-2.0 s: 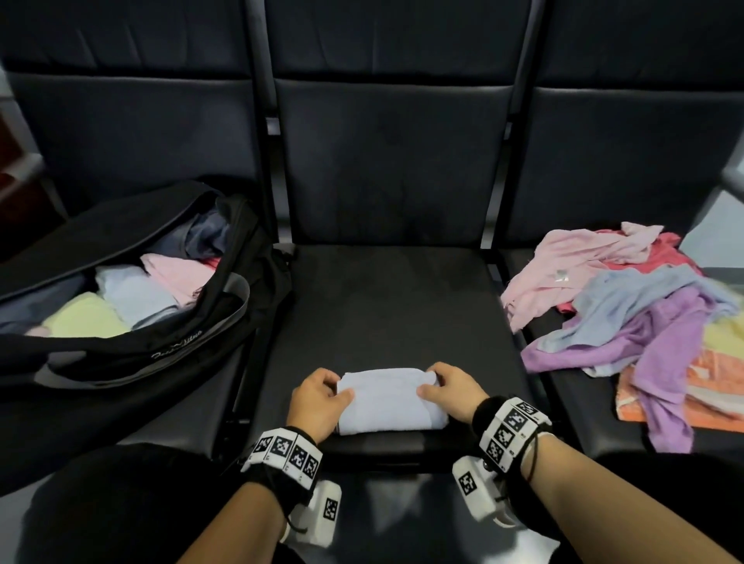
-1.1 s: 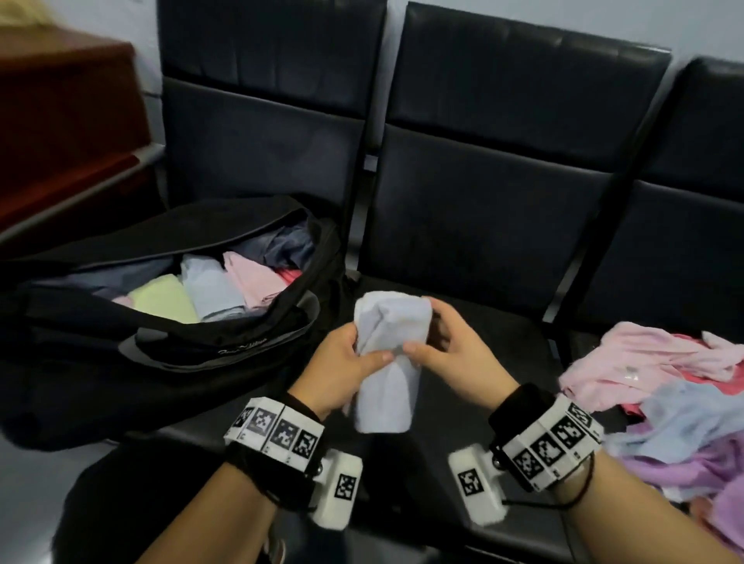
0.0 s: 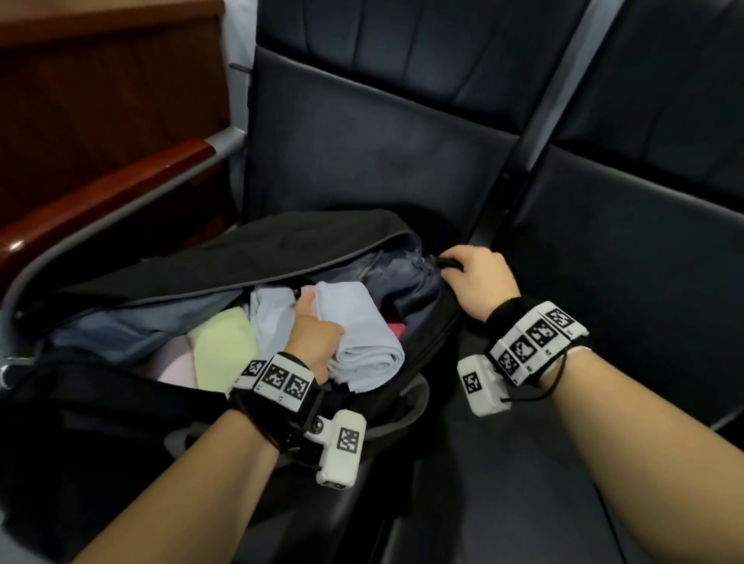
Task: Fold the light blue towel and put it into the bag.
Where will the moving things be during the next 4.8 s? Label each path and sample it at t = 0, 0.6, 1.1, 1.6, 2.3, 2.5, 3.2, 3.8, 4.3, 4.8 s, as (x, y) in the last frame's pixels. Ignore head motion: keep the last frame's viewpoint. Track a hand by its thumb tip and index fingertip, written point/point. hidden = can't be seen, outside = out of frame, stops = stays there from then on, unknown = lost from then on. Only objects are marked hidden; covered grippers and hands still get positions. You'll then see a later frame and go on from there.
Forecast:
light blue towel: (358, 333) (363, 307) (396, 311) (404, 353) stops
black duffel bag: (232, 355) (237, 336) (264, 337) (260, 347) stops
left hand: (338, 330)/(316, 289) (344, 306)/(346, 295) (379, 320)/(378, 303) (406, 316)/(411, 297) outside outside outside outside outside (432, 543)/(446, 544)
right hand: (446, 269)/(438, 258) (473, 222)/(456, 212) (467, 258)/(452, 246) (524, 323)/(519, 297) outside outside outside outside outside outside

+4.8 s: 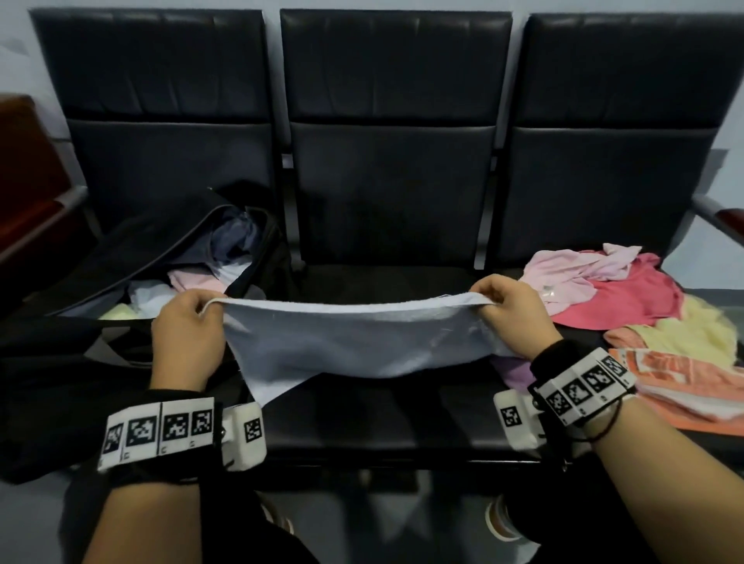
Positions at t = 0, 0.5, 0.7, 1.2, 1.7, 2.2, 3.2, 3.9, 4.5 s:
light blue towel: (366, 337) (398, 360) (418, 356) (421, 352) (433, 311) (377, 319) (374, 350) (381, 390) (368, 379)
left hand: (213, 302)/(224, 303) (325, 316)/(353, 310) (408, 337)/(416, 321) (410, 316)/(415, 323) (358, 254)/(361, 264) (255, 245)/(262, 260) (329, 297)/(341, 292) (373, 320)/(381, 309) (343, 302)/(352, 290)
right hand: (479, 306)/(470, 301) (435, 317)/(425, 322) (430, 319)/(423, 322) (436, 337)/(438, 339) (541, 277)/(523, 258) (467, 300)/(485, 297) (413, 326)/(411, 329) (373, 319)/(377, 319) (391, 358)/(395, 359)

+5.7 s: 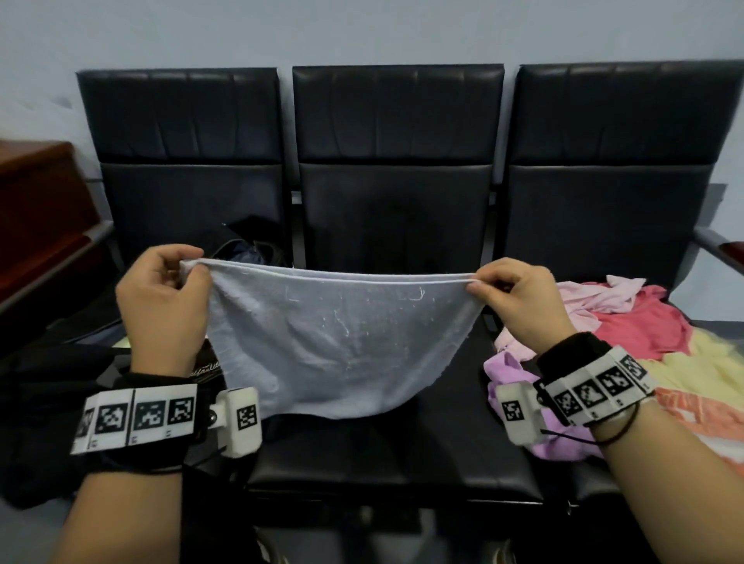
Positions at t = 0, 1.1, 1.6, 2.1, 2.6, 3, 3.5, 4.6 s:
light blue towel: (339, 337) (385, 261) (382, 396) (385, 414) (385, 411) (386, 411) (401, 414) (359, 412)
left hand: (195, 266)/(199, 252) (242, 222)/(250, 214) (271, 401)/(278, 398) (290, 380)/(294, 378) (299, 366)/(300, 357) (297, 404)/(309, 400) (319, 405)/(331, 405) (321, 403)/(333, 392)
right hand: (469, 286)/(470, 287) (521, 198)/(517, 193) (495, 383)/(497, 389) (481, 368)/(482, 373) (468, 360)/(469, 361) (465, 404)/(474, 403) (479, 387)/(482, 390) (394, 410)/(385, 400)

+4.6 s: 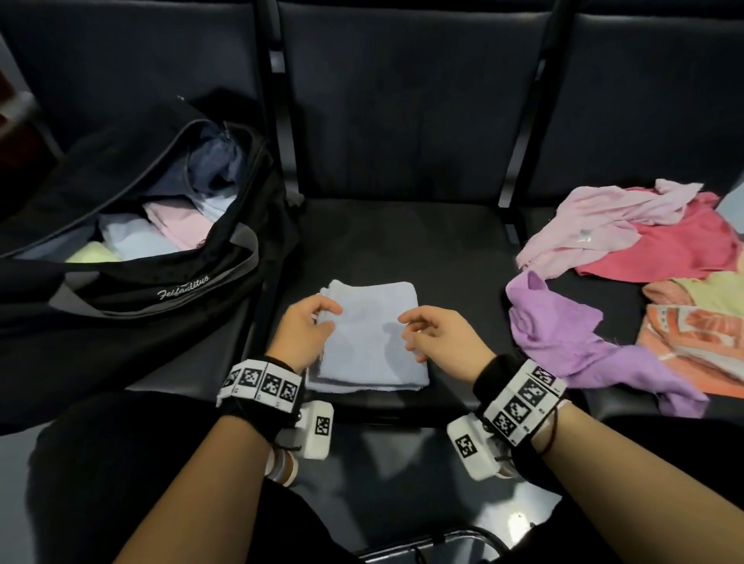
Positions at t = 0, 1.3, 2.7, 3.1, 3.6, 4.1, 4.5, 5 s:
light blue towel: (369, 336) (364, 328) (392, 352) (401, 330) (325, 286) (185, 235) (179, 205) (186, 222)
left hand: (325, 327)/(338, 315) (344, 352)/(352, 348) (349, 338)/(339, 335) (403, 354)/(388, 285) (329, 271)/(324, 256) (160, 220)/(169, 227) (161, 202)/(159, 200) (181, 223)/(163, 221)
right hand: (411, 337)/(400, 325) (404, 372)/(385, 355) (426, 337)/(434, 337) (409, 320)/(413, 302) (336, 228)/(328, 187) (197, 228)/(199, 207) (191, 192)/(184, 174) (206, 234)/(214, 212)

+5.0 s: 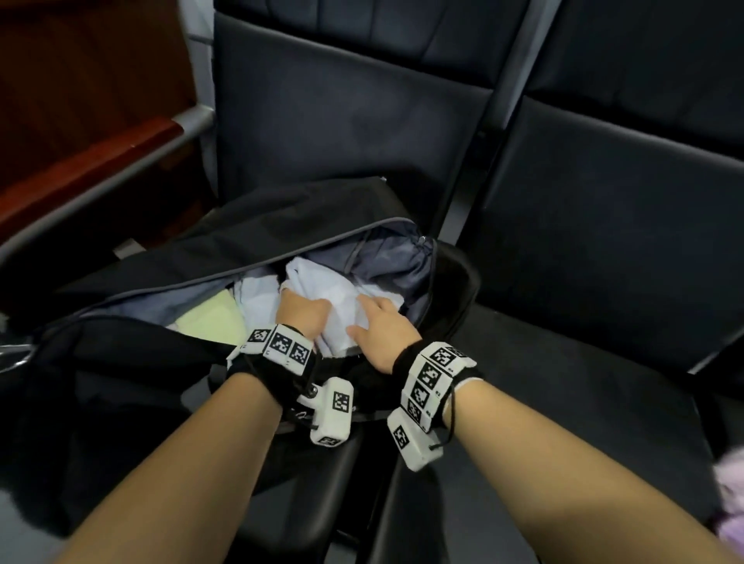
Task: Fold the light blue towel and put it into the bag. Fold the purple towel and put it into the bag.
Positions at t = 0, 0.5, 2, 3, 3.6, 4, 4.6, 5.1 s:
light blue towel: (329, 302) (346, 331) stops
left hand: (326, 304)/(302, 289) (504, 374)/(516, 355) outside outside outside outside outside outside
right hand: (351, 328)/(361, 298) (576, 464)/(562, 414) outside outside outside outside outside outside

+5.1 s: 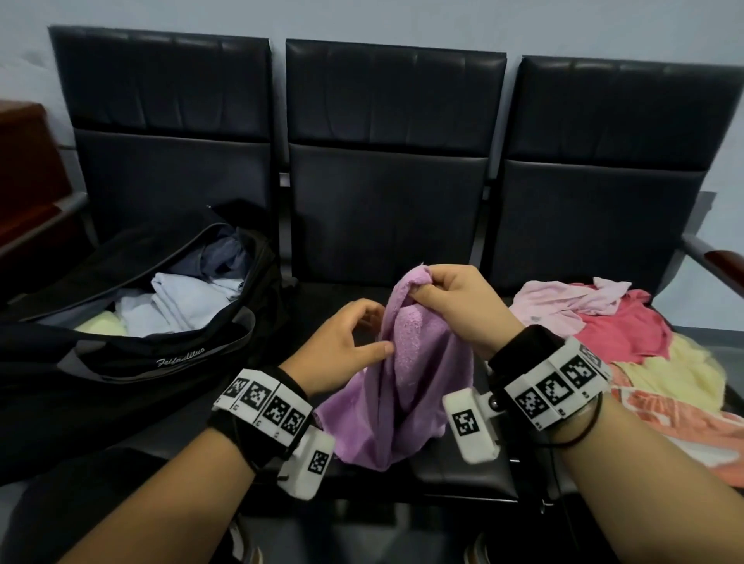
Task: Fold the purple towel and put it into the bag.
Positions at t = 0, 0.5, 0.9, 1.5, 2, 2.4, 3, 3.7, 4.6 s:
purple towel: (401, 372) (400, 363) (382, 387) (385, 401) (373, 395) (372, 412) (370, 408) (356, 397) (336, 322)
left hand: (393, 346)/(391, 318) (343, 357)/(350, 361) (297, 310)/(311, 302) (365, 325)/(376, 327) (350, 322)/(363, 293) (386, 327)/(390, 304) (378, 326)/(377, 317) (345, 298)/(359, 290) (181, 224)/(200, 210)
right hand: (411, 287)/(403, 294) (431, 268)/(421, 279) (439, 293)/(440, 281) (401, 354)/(400, 345) (414, 334)/(405, 329) (377, 349)/(378, 345) (372, 335)/(376, 338) (383, 376)/(397, 374) (459, 290)/(453, 288)

